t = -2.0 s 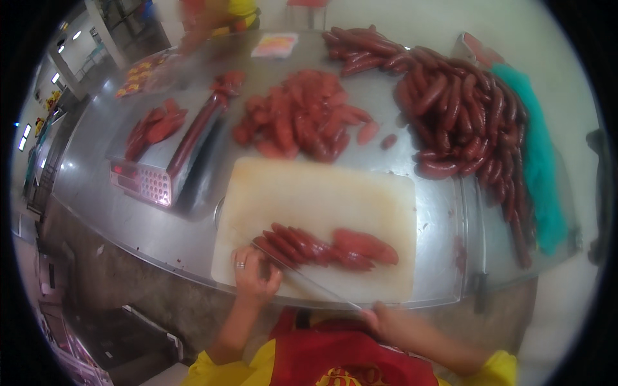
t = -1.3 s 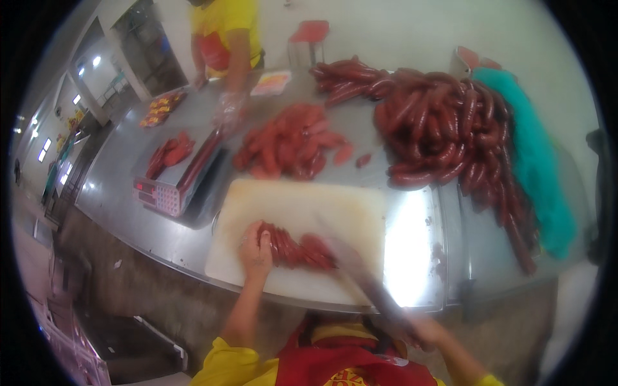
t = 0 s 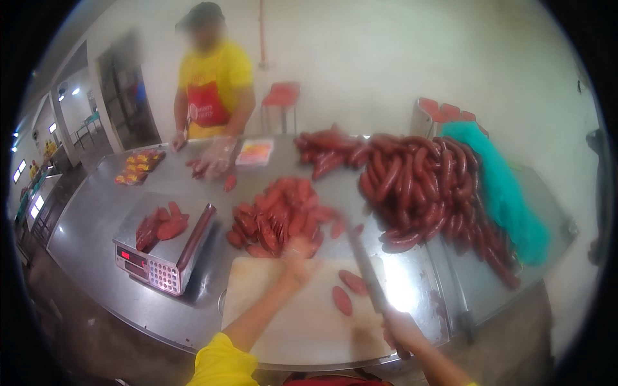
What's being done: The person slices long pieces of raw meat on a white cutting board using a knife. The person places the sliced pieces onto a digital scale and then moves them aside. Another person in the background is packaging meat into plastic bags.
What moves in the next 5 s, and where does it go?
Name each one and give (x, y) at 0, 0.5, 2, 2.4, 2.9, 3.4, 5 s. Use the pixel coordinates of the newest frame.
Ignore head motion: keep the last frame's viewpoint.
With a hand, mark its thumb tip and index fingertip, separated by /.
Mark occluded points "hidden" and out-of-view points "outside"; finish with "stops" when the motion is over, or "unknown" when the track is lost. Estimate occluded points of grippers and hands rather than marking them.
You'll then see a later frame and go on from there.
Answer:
long kitchen knife: (373, 285) (409, 293) (448, 277) (383, 328) (394, 337) (397, 347) (340, 333)
long red sausage: hidden hidden (358, 220) (321, 327) (322, 325) (323, 324) (316, 326)
oval red sausage slice: (342, 300) (300, 265) hidden hidden hidden hidden hidden
oval red sausage slice: (353, 282) (342, 255) hidden hidden hidden hidden hidden
left hand: (321, 263)/(315, 248) (347, 277)/(353, 271) (368, 235)/(354, 226) (350, 341)/(343, 324) (357, 337)/(355, 335) (356, 337)/(355, 335) (340, 344)/(338, 338)
right hand: (388, 303)/(384, 327) (421, 327)/(409, 347) (454, 327)/(435, 343) (421, 347)/(421, 354) (434, 341)/(447, 340) (443, 354)/(452, 352) (366, 346)/(373, 349)

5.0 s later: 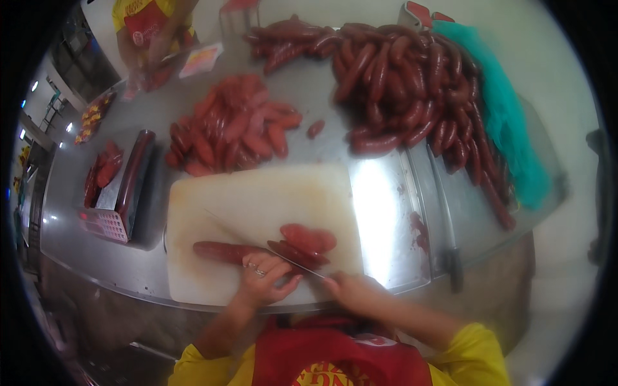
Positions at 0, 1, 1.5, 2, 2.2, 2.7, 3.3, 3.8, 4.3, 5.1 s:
long kitchen knife: (295, 262) (328, 294) (276, 264) (245, 251) (296, 286) (249, 259) (243, 261) (227, 258) (254, 277) (338, 254)
long red sausage: (263, 255) (264, 252) (261, 248) (259, 246) (261, 247) (260, 246) (263, 243) (261, 245) (262, 244) (264, 241)
left hand: (294, 277)/(289, 271) (267, 274)/(261, 266) (249, 267)/(242, 261) (245, 268)/(241, 263) (240, 269)/(235, 262) (233, 268)/(229, 261) (222, 265)/(217, 258) (220, 266)/(215, 259) (213, 262)/(206, 252) (231, 235)/(218, 224)
right hand: (324, 282)/(337, 282) (373, 321)/(388, 319) (333, 299)/(351, 295) (287, 277)/(304, 278) (346, 320)/(366, 311) (295, 290)/(316, 290) (273, 286)/(296, 286) (255, 278)/(279, 281) (297, 307)/(321, 307) (368, 270)/(370, 297)

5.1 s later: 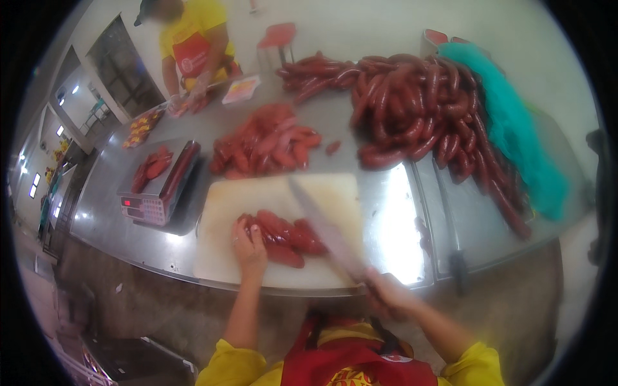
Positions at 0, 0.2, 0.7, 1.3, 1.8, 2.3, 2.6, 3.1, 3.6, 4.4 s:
long kitchen knife: (343, 251) (372, 261) (340, 258) (304, 151) (380, 178) (369, 187) (371, 185) (389, 189) (387, 191) (345, 183)
long red sausage: (282, 237) (302, 234) (293, 216) (261, 147) hidden hidden hidden hidden hidden hidden
long curved red sausage: (311, 91) (311, 91) (311, 91) (311, 91) (311, 91) (311, 91) (311, 91) (311, 91) (324, 88) (268, 214)
large heap of red sausage slices: (263, 143) (263, 143) (263, 143) (263, 143) (264, 141) (264, 141) (258, 143) (250, 141) stops
left hand: (254, 228)/(245, 220) (295, 230)/(271, 207) (298, 210)/(271, 200) (270, 142)/(248, 130) (253, 123)/(236, 114) (345, 169)/(351, 156) (323, 144)/(325, 137) (274, 116)/(269, 109) (323, 103)/(320, 103) (243, 222)/(239, 216)
right hand: (369, 266)/(372, 297) (393, 274)/(390, 304) (358, 262)/(365, 293) (322, 160)/(327, 192) (394, 212)/(382, 243) (380, 218)/(370, 249) (381, 217)/(369, 246) (398, 231)/(385, 256) (391, 230)/(375, 256) (366, 232)/(358, 258)

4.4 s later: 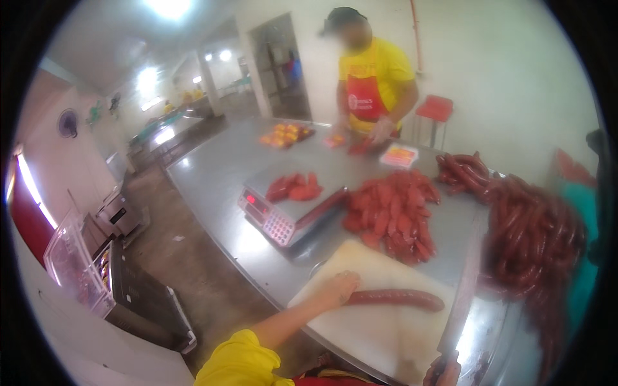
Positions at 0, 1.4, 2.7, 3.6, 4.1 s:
long kitchen knife: (462, 304) (400, 274) (457, 334) (449, 325) (415, 347)
small batch of red sausage slices: (295, 187) (309, 179) (306, 164) stops
handful of red sausage slices: hidden hidden hidden (346, 229) (295, 184)
left hand: (360, 288)/(358, 280) (324, 198)/(332, 191) (360, 191)/(360, 188) (351, 229)/(347, 219) (298, 190)/(293, 182)
right hand: (453, 350)/(433, 366) (366, 312)/(342, 319) (430, 371)/(401, 379) (427, 366)/(398, 376) (387, 376)/(366, 374)

